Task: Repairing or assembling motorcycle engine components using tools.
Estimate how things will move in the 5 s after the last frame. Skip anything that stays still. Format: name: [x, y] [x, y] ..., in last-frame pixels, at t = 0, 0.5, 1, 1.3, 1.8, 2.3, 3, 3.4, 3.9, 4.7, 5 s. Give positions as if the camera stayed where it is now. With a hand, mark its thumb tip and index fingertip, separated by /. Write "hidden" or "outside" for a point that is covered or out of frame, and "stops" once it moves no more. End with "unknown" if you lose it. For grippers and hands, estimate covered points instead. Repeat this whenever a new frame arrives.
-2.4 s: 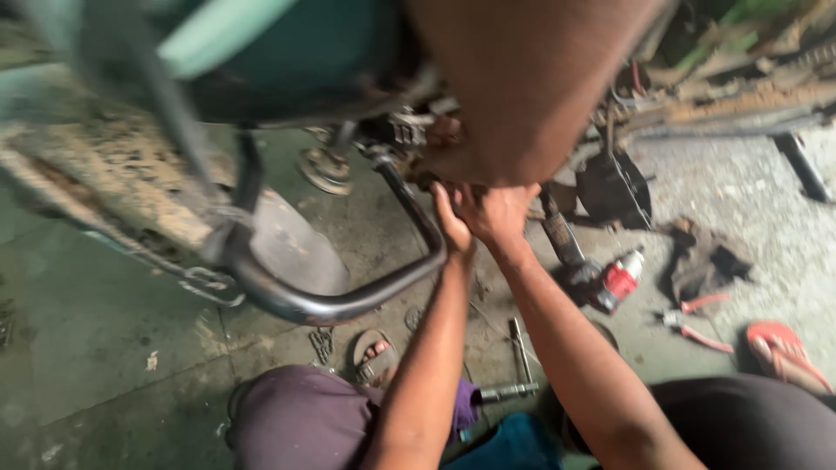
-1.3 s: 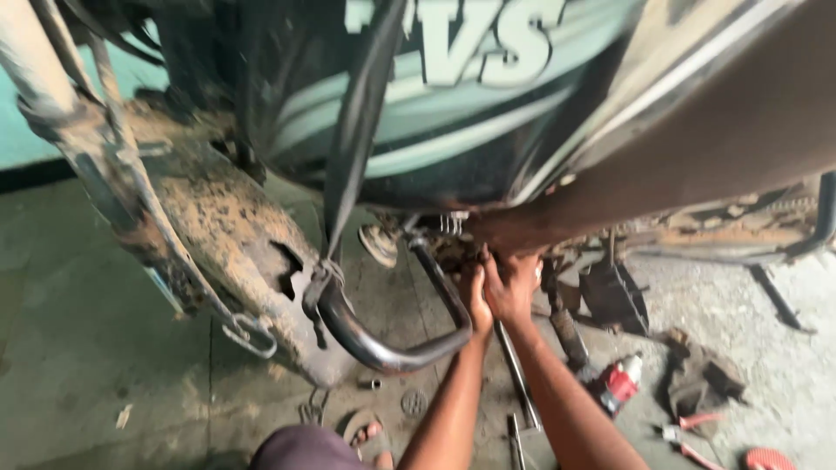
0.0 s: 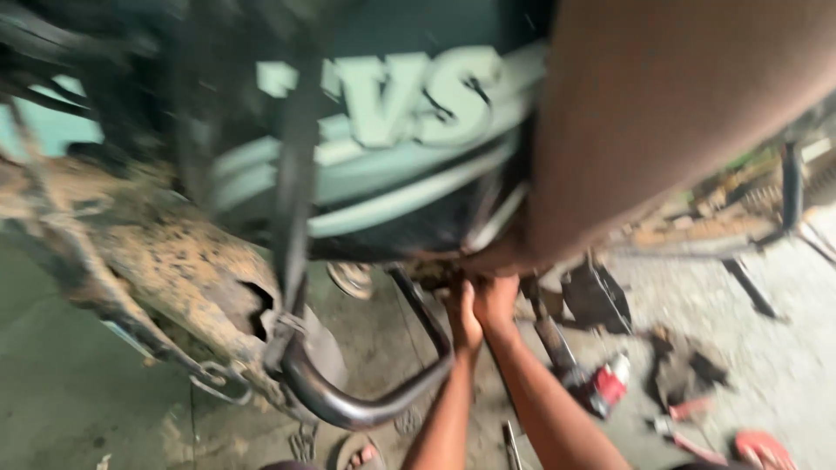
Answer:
purple cloth rag: outside outside outside outside outside outside outside outside [461, 467] outside outside
small blue tube: hidden hidden hidden hidden outside outside outside outside outside [411, 418] [411, 418]
left hand: [467, 285]/[466, 268] [454, 280]/[458, 270] [477, 274]/[468, 258] [473, 276]/[469, 266] [481, 282]/[469, 261] [477, 282]/[466, 260] [474, 378]/[466, 379] outside/[428, 458] outside/[449, 425] [404, 330]/[396, 324] [450, 263]/[429, 224]
right hand: [467, 269]/[471, 259] [473, 271]/[479, 256] [498, 291]/[491, 289] [487, 283]/[483, 274] [474, 287]/[478, 264] [470, 291]/[476, 267] [495, 423]/[496, 416] [493, 422]/[494, 418] [462, 437]/[456, 421] [459, 396]/[458, 393] [458, 391]/[457, 388]

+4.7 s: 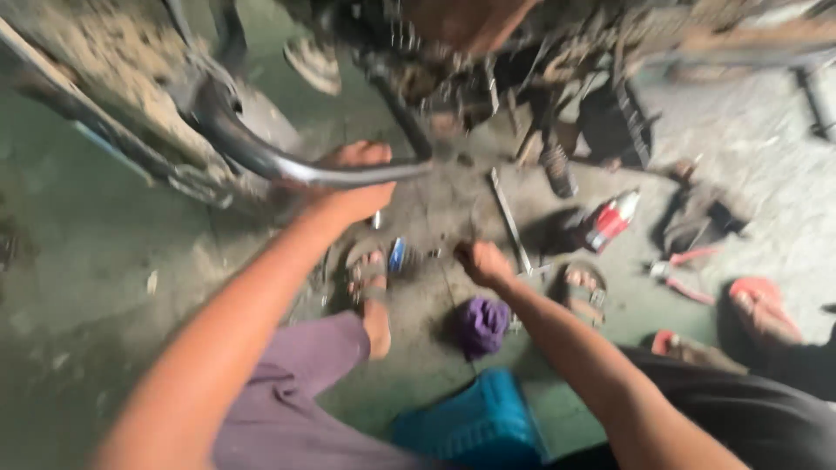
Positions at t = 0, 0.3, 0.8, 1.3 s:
left hand: [390, 168]/[383, 163] [439, 78]/[415, 26] [434, 19]/[425, 5] [419, 4]/[390, 18]

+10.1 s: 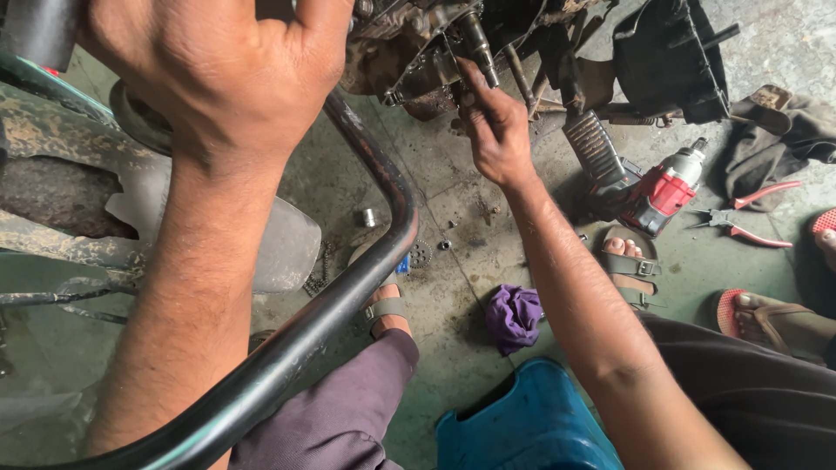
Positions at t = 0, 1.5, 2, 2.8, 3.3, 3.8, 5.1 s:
left hand: outside/[263, 10] outside outside/[257, 18] outside outside outside outside
right hand: [466, 101]/[460, 60] [427, 69]/[425, 48] [428, 60]/[421, 50] [437, 55]/[428, 49] [453, 39]/[427, 66] [448, 41]/[430, 68] [398, 111]/[440, 38]

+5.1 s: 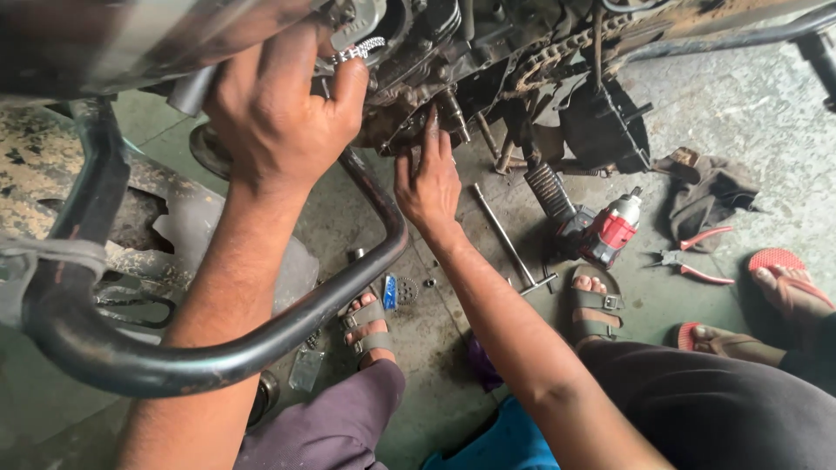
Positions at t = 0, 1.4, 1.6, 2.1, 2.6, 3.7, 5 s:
steel engine crankshaft: [456, 116] [456, 116] [456, 116] [456, 116] [456, 116] [470, 91] [467, 103]
left hand: [322, 55]/[320, 43] [346, 56]/[344, 38] [344, 51]/[340, 31] [341, 54]/[347, 24] [342, 49]/[345, 14] [354, 53]/[349, 27] [331, 64]/[331, 35]
right hand: [403, 154]/[438, 101] [410, 138]/[442, 90] [402, 147]/[441, 96] [400, 155]/[445, 100] [477, 149]/[461, 149] [478, 101]/[479, 103] [478, 97]/[473, 90]

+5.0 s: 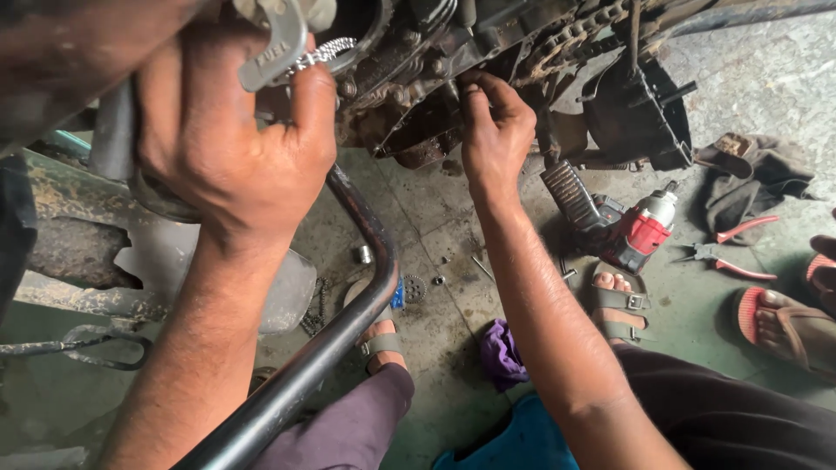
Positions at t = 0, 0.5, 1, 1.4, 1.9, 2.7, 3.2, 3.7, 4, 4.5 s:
silver timing chain: [321, 54] [326, 58] [316, 57] [340, 53] [346, 48] [324, 52] [324, 70] [319, 65] [316, 61] [322, 66]
steel engine crankshaft: [453, 95] [453, 95] [453, 95] [453, 95] [469, 104] hidden hidden hidden hidden hidden
left hand: [276, 80]/[265, 46] [262, 68]/[263, 50] [260, 77]/[255, 28] [267, 69]/[253, 20] [305, 57]/[311, 62] [279, 55]/[274, 69] [271, 71]/[262, 51] [276, 87]/[288, 61] [272, 77]/[265, 46] [259, 66]/[254, 48]
right hand: [474, 86]/[468, 76] [483, 135]/[457, 112] [419, 164]/[446, 110] [476, 137]/[466, 114] [470, 122]/[466, 151] [457, 78]/[452, 118] [447, 89]/[457, 103] [444, 79]/[445, 114] [444, 74]/[441, 122] [461, 72]/[444, 122]

